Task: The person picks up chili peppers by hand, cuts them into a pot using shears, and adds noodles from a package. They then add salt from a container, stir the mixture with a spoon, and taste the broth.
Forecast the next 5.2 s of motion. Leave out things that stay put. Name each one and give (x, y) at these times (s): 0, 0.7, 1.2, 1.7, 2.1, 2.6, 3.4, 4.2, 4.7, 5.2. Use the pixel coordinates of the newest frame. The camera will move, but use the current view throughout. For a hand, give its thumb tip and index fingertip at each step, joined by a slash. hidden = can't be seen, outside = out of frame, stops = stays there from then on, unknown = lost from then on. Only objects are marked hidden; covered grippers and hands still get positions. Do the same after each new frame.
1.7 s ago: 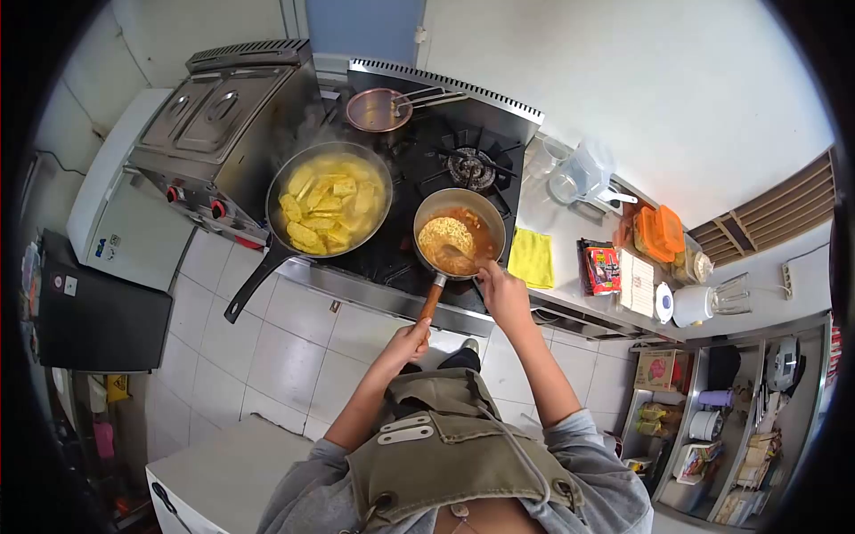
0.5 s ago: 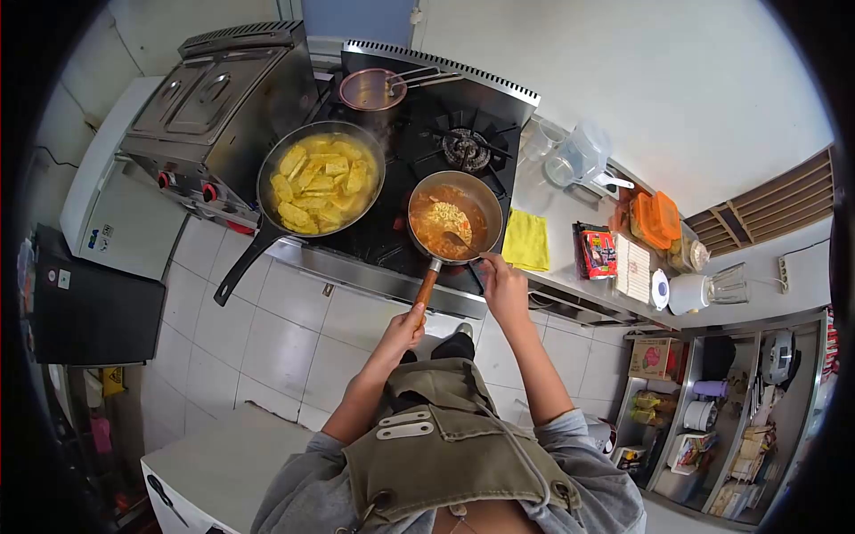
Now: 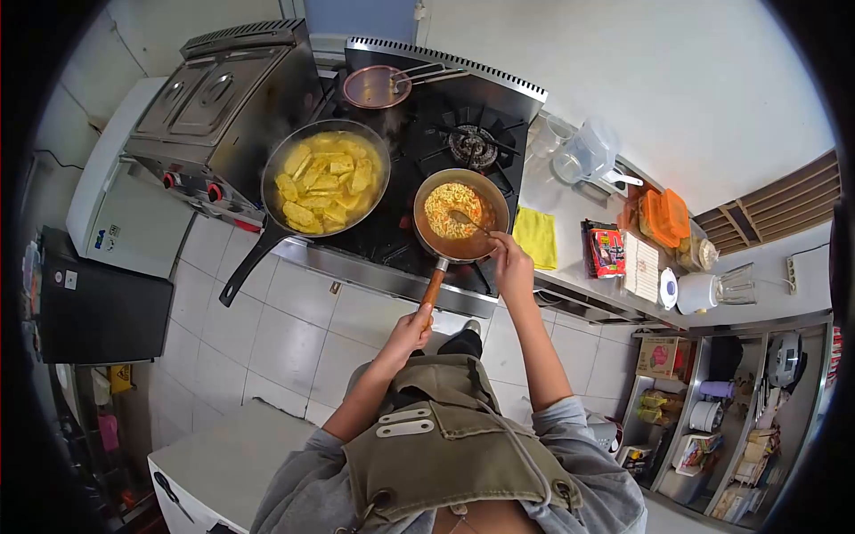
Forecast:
metal spoon: (474, 226) (484, 245) (483, 249) (479, 248) (487, 258) (484, 264) (604, 332) (636, 444) (640, 474) (636, 506)
left hand: (427, 306)/(431, 326) (426, 306)/(432, 326) (426, 306)/(432, 327) (426, 306)/(431, 326) (405, 293)/(424, 316) (358, 381)/(353, 377) (362, 379)/(360, 381) (356, 369)/(358, 373) stops
right hand: (500, 245)/(495, 236) (526, 246)/(516, 249) (521, 243)/(511, 248) (524, 247)/(512, 249) (531, 260)/(519, 261) (536, 266)/(521, 269) (746, 278)/(725, 286) (799, 318)/(787, 333) (810, 326)/(797, 344) (812, 349)/(805, 359)

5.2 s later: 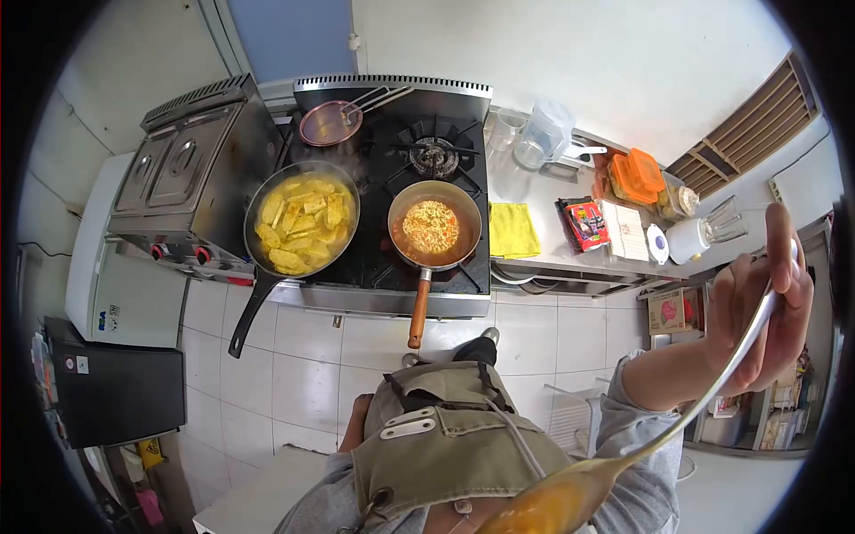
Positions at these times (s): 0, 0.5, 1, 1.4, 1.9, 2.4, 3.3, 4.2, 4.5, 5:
metal spoon: (639, 454) (640, 457) (645, 465) (650, 464) (650, 441) (654, 447) (662, 456) (531, 230) (535, 228) hidden
left hand: (375, 395)/(375, 398) (373, 395)/(374, 397) (373, 397)/(373, 399) (372, 396)/(375, 396) (374, 393)/(375, 396) (376, 395)/(377, 395) (378, 395)/(379, 393) (399, 406)/(401, 404) (411, 427)/(414, 427) (328, 477)/(336, 475)
right hand: (788, 255)/(781, 267) (790, 245)/(783, 271) (794, 255)/(782, 264) (795, 252)/(783, 262) (786, 237)/(778, 248) (789, 237)/(782, 251) (793, 252)/(786, 263) (541, 255)/(532, 251) (536, 254)/(526, 261) (373, 295)/(381, 297)

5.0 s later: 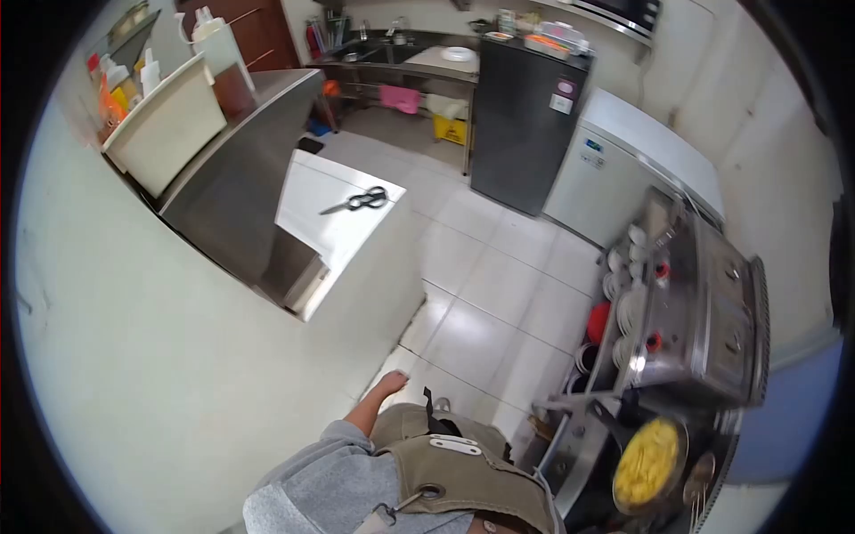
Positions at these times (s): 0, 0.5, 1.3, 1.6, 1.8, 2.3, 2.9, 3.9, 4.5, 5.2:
clear salt container with black lid: hidden (225, 62) (226, 53) (232, 51) (242, 45) (321, 60) (532, 168) (559, 449) outside outside
small clear plastic scoop: hidden hidden hidden hidden hidden hidden hidden (580, 468) outside outside
left hand: (408, 378)/(405, 383) (381, 110)/(370, 99) (227, 59)/(219, 45) (233, 56)/(225, 40) (246, 48)/(237, 35) (355, 47)/(364, 52) (563, 158)/(570, 166) (601, 466)/(619, 461) outside outside
right hand: (552, 479)/(545, 480) (551, 305)/(549, 311) (386, 134)/(386, 139) (330, 119)/(326, 123) (284, 74)/(264, 65) (349, 56)/(294, 51) (513, 127)/(521, 149) (568, 476)/(572, 473) outside outside

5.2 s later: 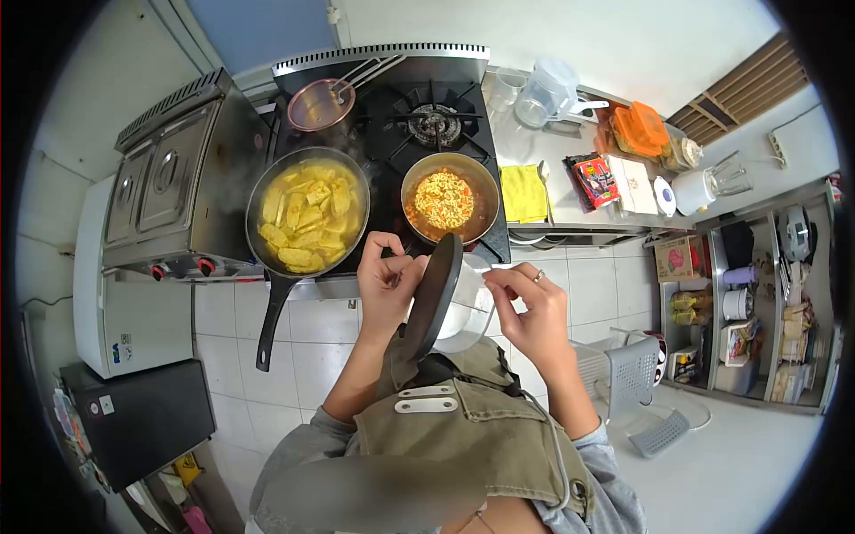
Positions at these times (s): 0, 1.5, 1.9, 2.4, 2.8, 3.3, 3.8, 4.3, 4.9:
clear salt container with black lid: (452, 302) (432, 285) (407, 281) (417, 283) (437, 287) (448, 288) (433, 282) (393, 274) (431, 284)
small clear plastic scoop: (477, 278) (457, 265) (478, 216) (496, 240) (463, 304) (450, 304) (458, 274) (505, 238) hidden
left hand: (422, 256)/(397, 253) (397, 247)/(374, 245) (368, 251)/(347, 251) (377, 248)/(357, 249) (401, 247)/(379, 245) (412, 252)/(391, 249) (395, 249)/(375, 247) (348, 250)/(337, 252) (407, 274)/(379, 260)
right hand: (494, 287)/(492, 280) (473, 265)/(467, 257) (509, 212)/(508, 210) (535, 245)/(528, 238) (496, 311)/(491, 305) (473, 315)/(466, 309) (487, 270)/(476, 272) (531, 234)/(529, 233) (556, 250)/(549, 241)

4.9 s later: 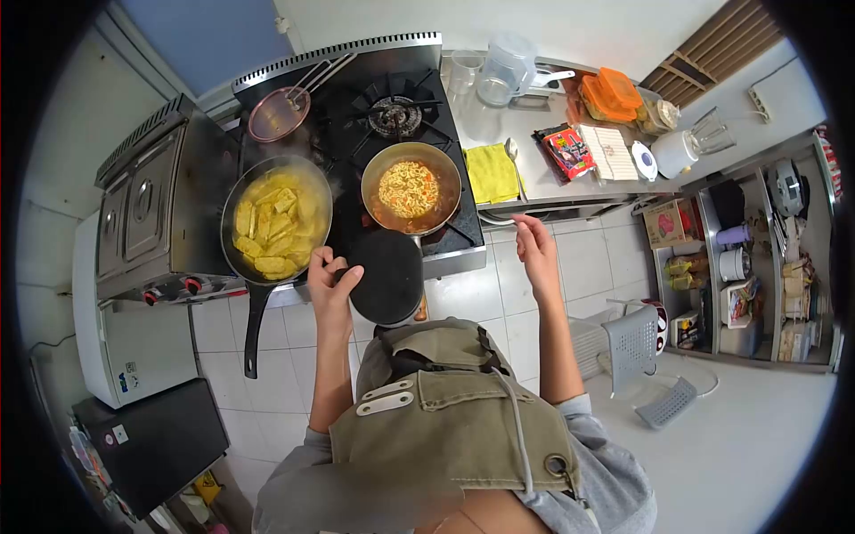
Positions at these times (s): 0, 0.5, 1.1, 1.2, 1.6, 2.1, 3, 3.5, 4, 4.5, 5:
metal spoon: (516, 166) (518, 166) (617, 277) (611, 300) (614, 243) (432, 204) (418, 209) (433, 196) (426, 199) (394, 194) (432, 212)
clear salt container with black lid: (385, 276) (425, 287) (541, 156) (542, 146) (529, 146) stops
left hand: (360, 269)/(333, 259) (373, 286)/(365, 287) (523, 167)/(519, 169) (528, 155)/(524, 158) (533, 204)/(523, 196) (373, 362)/(369, 359) (353, 365)/(355, 364) (357, 363)/(363, 366) (413, 290)/(429, 291) stops
right hand: (519, 227)/(511, 218) (519, 189)/(515, 201) (607, 317)/(594, 317) (600, 339)/(587, 338) (618, 293)/(602, 296) (467, 207)/(462, 199) (452, 194)/(453, 195) (462, 176)/(469, 182) (456, 190)/(464, 194) (416, 192)/(423, 194) (463, 217)/(465, 216)

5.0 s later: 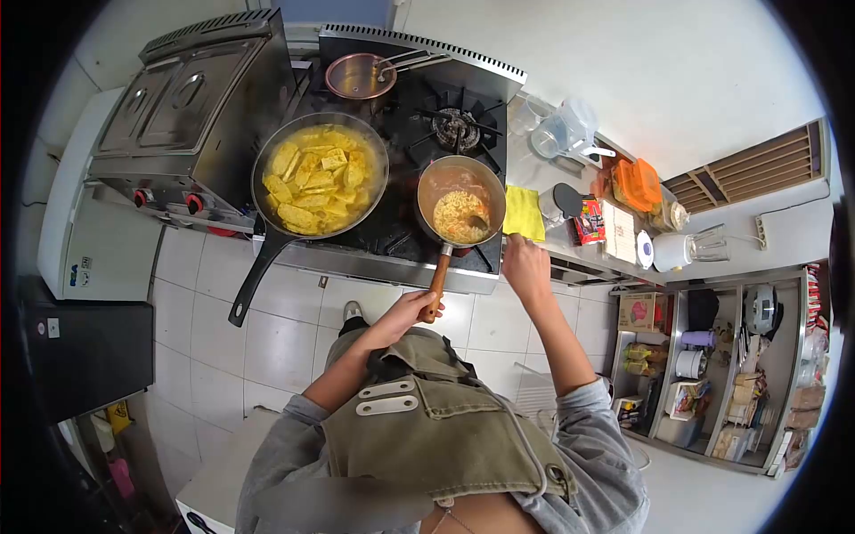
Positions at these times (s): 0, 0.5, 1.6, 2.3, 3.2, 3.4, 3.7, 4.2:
metal spoon: (489, 228) (483, 194) (482, 204) (478, 234) (463, 223) (460, 231) (472, 219) (479, 198)
right hand: (512, 243)/(512, 243) (502, 207)/(506, 212) (506, 221)/(506, 217) (501, 250)/(501, 249) (488, 239)/(489, 237) (478, 244)/(481, 245) (502, 236)/(501, 231) (504, 209)/(505, 209)

